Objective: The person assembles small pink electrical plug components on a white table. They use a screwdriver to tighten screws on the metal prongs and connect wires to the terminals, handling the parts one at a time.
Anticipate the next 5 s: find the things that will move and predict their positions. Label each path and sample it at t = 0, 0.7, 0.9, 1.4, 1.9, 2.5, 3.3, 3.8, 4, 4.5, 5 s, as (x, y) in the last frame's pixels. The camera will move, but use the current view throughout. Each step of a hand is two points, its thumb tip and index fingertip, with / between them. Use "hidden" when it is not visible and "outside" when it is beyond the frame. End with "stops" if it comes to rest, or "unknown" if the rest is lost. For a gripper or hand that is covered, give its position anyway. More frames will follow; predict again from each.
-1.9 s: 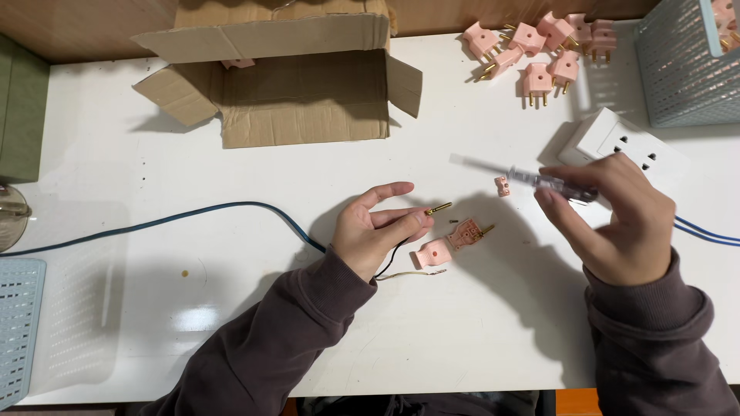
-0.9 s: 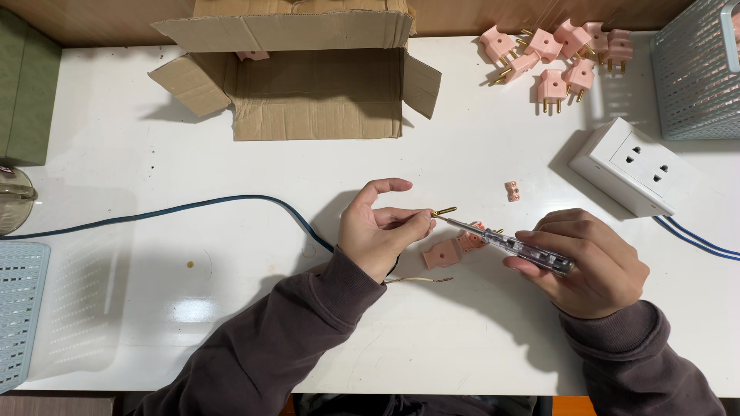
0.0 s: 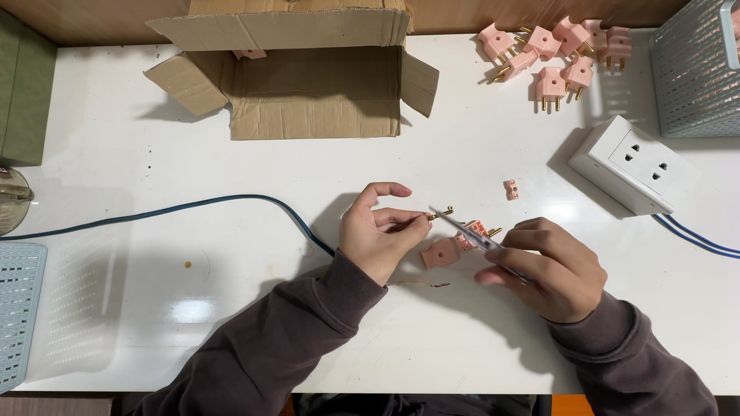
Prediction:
clear-handled tester screwdriver: (481, 240) (488, 246) (486, 247) (480, 249) (487, 249) (484, 255) (473, 254) (478, 258) (477, 254) (477, 250) (485, 263)
brass plug pin: (439, 214) (440, 217) (439, 218) (440, 224) (443, 233) (444, 234) (442, 233) (443, 237) (444, 236) (444, 238) (440, 252)
left hand: (425, 221)/(410, 202) (423, 222)/(410, 204) (424, 225)/(413, 207) (421, 231)/(406, 210) (429, 235)/(408, 226) (428, 235)/(407, 226) (426, 233)/(399, 219) (429, 236)/(401, 222) (432, 236)/(401, 221) (428, 241)/(399, 228) (443, 247)/(402, 237)
right hand: (481, 273)/(497, 251) (500, 281)/(508, 254) (496, 284)/(502, 256) (492, 283)/(498, 254) (502, 262)/(518, 260) (493, 273)/(510, 259) (489, 272)/(482, 260) (485, 279)/(491, 270) (493, 290)/(489, 267) (526, 275)/(498, 253) (496, 280)/(505, 275)

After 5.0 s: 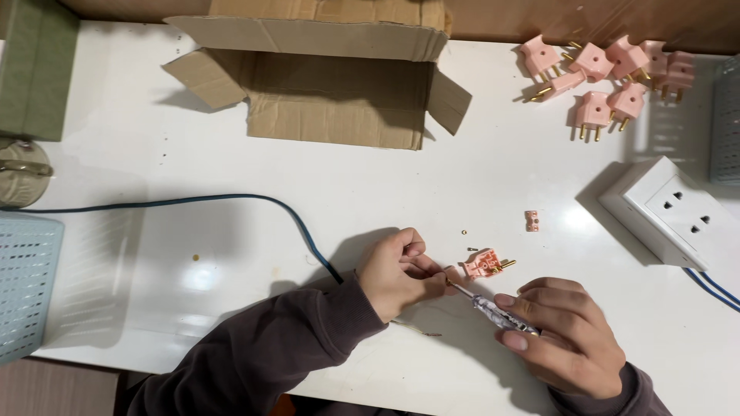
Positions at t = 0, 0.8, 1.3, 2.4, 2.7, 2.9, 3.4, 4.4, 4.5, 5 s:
clear-handled tester screwdriver: (495, 311) (538, 256) (543, 246) (551, 243) (553, 243) (554, 245) (542, 250) (542, 250) (541, 251) (532, 255)
brass plug pin: (449, 281) (477, 272) (484, 262) (484, 252) stops
brass plug pin: (504, 265) (504, 265) (504, 265) (504, 265) (504, 265) (504, 268) (489, 278) (491, 269) stops
dark blue cable with stripped ends: (239, 195) (250, 199) (253, 199) stops
left hand: (452, 279)/(411, 262) (461, 268)/(430, 256) (463, 270)/(459, 245) (461, 265)/(461, 240) (468, 321)/(463, 275) (480, 310)/(479, 264) (485, 287)/(485, 263) (477, 272)/(469, 265) stops
right hand: (504, 330)/(514, 329) (487, 262)/(482, 257) (497, 254)/(495, 248) (550, 240)/(538, 220) (510, 273)/(513, 256) (514, 270)/(514, 262) (504, 276)/(500, 267) (506, 271)/(508, 265) (502, 270)/(508, 267) (501, 274)/(506, 271)

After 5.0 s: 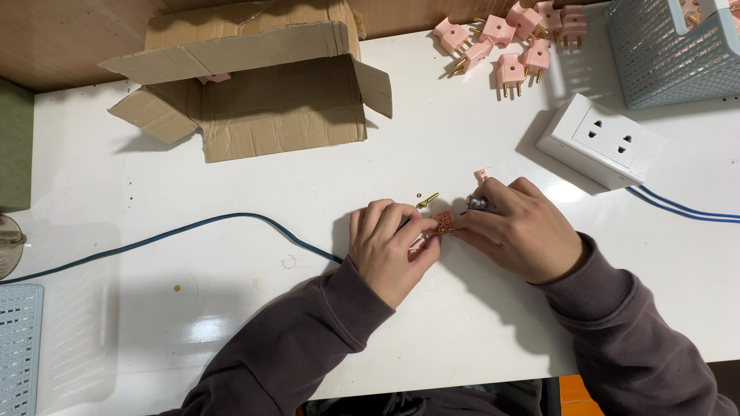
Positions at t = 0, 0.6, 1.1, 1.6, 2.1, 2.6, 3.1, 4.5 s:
clear-handled tester screwdriver: (481, 205) (476, 213) (480, 221) (468, 213) (454, 209) (479, 203) (559, 182) (506, 153)
brass plug pin: (446, 229) (441, 227) (438, 229) (436, 232) (433, 232) (439, 228) (427, 212) (437, 237)
open pink plug housing half: (442, 222) (433, 220) (423, 227) (432, 224) stops
left hand: (435, 234)/(430, 229) (426, 239)/(419, 231) (433, 237)/(425, 235) (431, 239)/(421, 234) (429, 241)/(417, 232) (431, 234)/(430, 227) (416, 223)/(415, 218) (436, 249)/(426, 223)
right hand: (459, 230)/(462, 225) (458, 225)/(466, 227) (460, 221)/(465, 240) (447, 225)/(477, 237) (445, 229)/(459, 235) (451, 227)/(450, 221) (577, 153)/(625, 88) (445, 235)/(436, 226)

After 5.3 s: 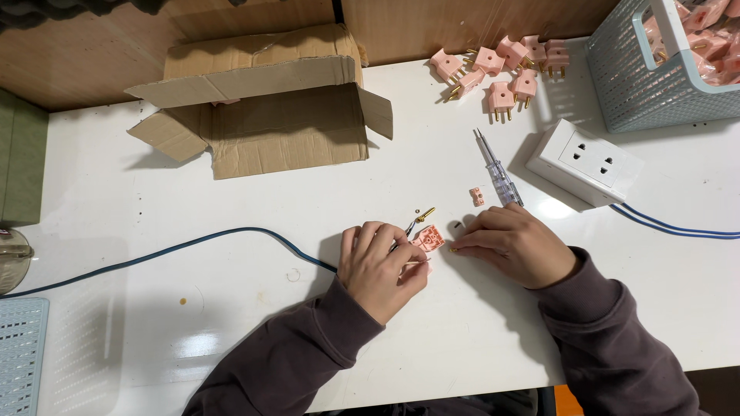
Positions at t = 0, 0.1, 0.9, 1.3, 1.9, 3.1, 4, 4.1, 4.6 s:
brass plug pin: (452, 248) (452, 249) hidden hidden hidden (449, 248) (440, 257) stops
left hand: (425, 261)/(416, 260) (424, 260)/(417, 260) (429, 262)/(425, 261) (430, 265)/(424, 263) (430, 260)/(425, 261) (428, 252)/(424, 233) (432, 259)/(429, 257) stops
right hand: (458, 248)/(459, 245) (457, 247)/(457, 243) (441, 261)/(442, 257) (442, 263)/(447, 259) (440, 259)/(444, 258) (450, 250)/(454, 244) (442, 259)/(441, 256) stops

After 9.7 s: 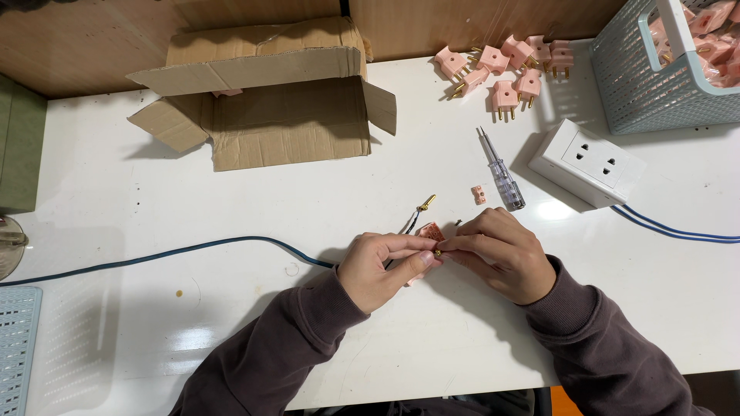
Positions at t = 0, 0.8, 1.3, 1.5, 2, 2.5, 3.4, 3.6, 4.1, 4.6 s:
clear-handled tester screwdriver: (501, 171) (501, 171) (506, 172) (504, 173) (466, 240) (460, 240) (457, 242) (453, 244) (454, 241) (463, 244)
brass plug pin: (438, 252) (434, 234) (418, 211) (413, 207) (404, 201) (406, 203) (404, 207) (401, 210) (407, 204) (408, 206)
dark blue cable with stripped ends: (228, 239) (224, 240) (220, 241) (217, 243) stops
left hand: (432, 259)/(438, 252) (423, 242)/(432, 238) (401, 221)/(410, 219) (395, 219)/(402, 214) (387, 215)/(394, 209) (390, 217)/(396, 211) (391, 217)/(396, 212) (390, 217)/(394, 210) (393, 212)/(399, 207) (393, 209)/(399, 212)
right hand: (448, 246)/(447, 247) (484, 217)/(489, 196) (512, 187)/(524, 181) (522, 194)/(534, 182) (484, 257)/(489, 247) (478, 257)/(483, 249) (466, 263)/(483, 256) (463, 260)/(483, 253) (462, 260)/(484, 255) (474, 263)/(499, 255)

